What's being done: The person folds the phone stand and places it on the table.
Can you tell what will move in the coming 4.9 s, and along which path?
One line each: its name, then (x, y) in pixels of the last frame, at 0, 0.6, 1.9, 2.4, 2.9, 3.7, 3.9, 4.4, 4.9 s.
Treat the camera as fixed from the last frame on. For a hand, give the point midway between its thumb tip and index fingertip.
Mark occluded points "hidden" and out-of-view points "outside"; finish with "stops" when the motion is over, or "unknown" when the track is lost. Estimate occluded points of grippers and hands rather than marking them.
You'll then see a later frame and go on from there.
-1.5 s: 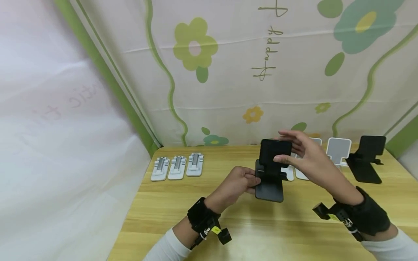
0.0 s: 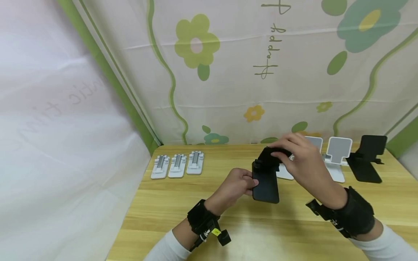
black folding phone stand: (266, 174) (258, 176) (258, 167) (257, 169) (257, 171) (258, 166) (245, 164) (219, 157) (217, 159)
left hand: (259, 182) (253, 175) (250, 168) (251, 165) (252, 168) (258, 175) (245, 171) (224, 166) (221, 169)
right hand: (273, 152) (264, 165) (267, 160) (264, 165) (265, 168) (265, 170) (267, 165) (278, 163) (285, 155)

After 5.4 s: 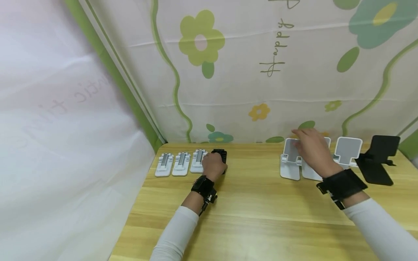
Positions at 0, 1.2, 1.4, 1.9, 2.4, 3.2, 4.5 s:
white folding phone stand: (291, 159) (269, 164) (271, 161) (271, 161) (267, 162) (261, 166) (258, 158)
left hand: (224, 169) (259, 172) (260, 173) (261, 173) (260, 173) (254, 169) (252, 162)
right hand: (296, 139) (276, 142) (272, 142) (271, 148) (271, 147) (264, 160) (265, 156)

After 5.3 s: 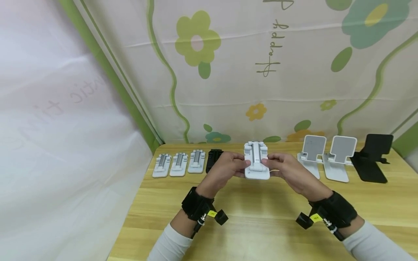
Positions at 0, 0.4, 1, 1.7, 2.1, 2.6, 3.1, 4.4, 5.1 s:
white folding phone stand: (256, 160) (260, 162) (256, 159) (164, 185) (155, 192) stops
white folding phone stand: (312, 156) (312, 156) (312, 156) (312, 156) (313, 155) (314, 156) (281, 154) (269, 151) (270, 157)
left hand: (252, 163) (257, 162) (257, 170) (162, 193) (152, 204) (152, 191) (214, 161) (259, 164) (260, 167)
right hand: (263, 161) (264, 164) (260, 167) (317, 138) (315, 138) (316, 140) (283, 139) (263, 145) (262, 143)

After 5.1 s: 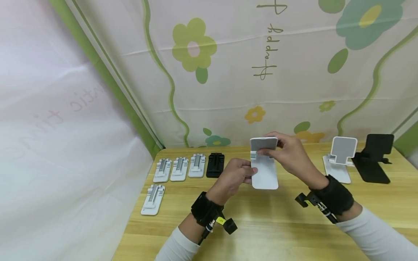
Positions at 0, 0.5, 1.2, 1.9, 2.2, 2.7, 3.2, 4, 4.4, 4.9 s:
white folding phone stand: (264, 162) (257, 164) (247, 157) (251, 160) (252, 162) (251, 164) (252, 164) (248, 160) (219, 171) (181, 190)
left hand: (260, 170) (252, 168) (242, 158) (244, 159) (244, 161) (247, 164) (248, 166) (261, 165) (222, 180) (182, 202)
right hand: (260, 146) (262, 149) (251, 171) (260, 159) (261, 161) (260, 162) (262, 163) (256, 167) (295, 147) (344, 140)

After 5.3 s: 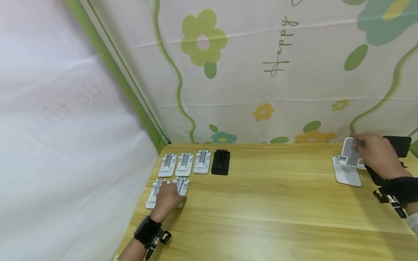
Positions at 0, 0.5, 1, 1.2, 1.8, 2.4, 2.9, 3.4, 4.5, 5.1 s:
white folding phone stand: (349, 162) (351, 162) (313, 159) (283, 162) (269, 169) (272, 164) (278, 167) (270, 170) (259, 158) (259, 160)
left hand: (179, 202) (179, 185) (220, 163) (247, 167) (258, 170) (265, 172) (268, 176) (264, 176) (251, 158) (253, 159)
right hand: (357, 141) (355, 141) (324, 139) (303, 143) (284, 149) (278, 148) (280, 151) (276, 149) (270, 159) (268, 164)

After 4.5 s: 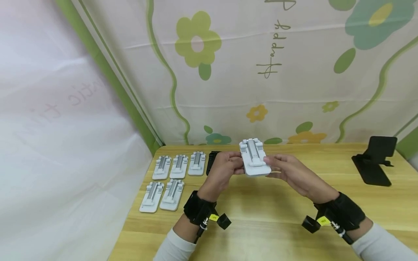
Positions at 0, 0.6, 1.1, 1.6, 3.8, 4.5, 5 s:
white folding phone stand: (254, 157) (254, 160) (255, 162) (253, 160) (195, 190) stops
black folding phone stand: (375, 160) (375, 160) (375, 160) (375, 160) hidden (274, 167) (273, 163)
left hand: (246, 159) (248, 160) (251, 161) (259, 172) (199, 197) (259, 175) (262, 175)
right hand: (264, 159) (263, 164) (263, 169) (259, 172) unknown

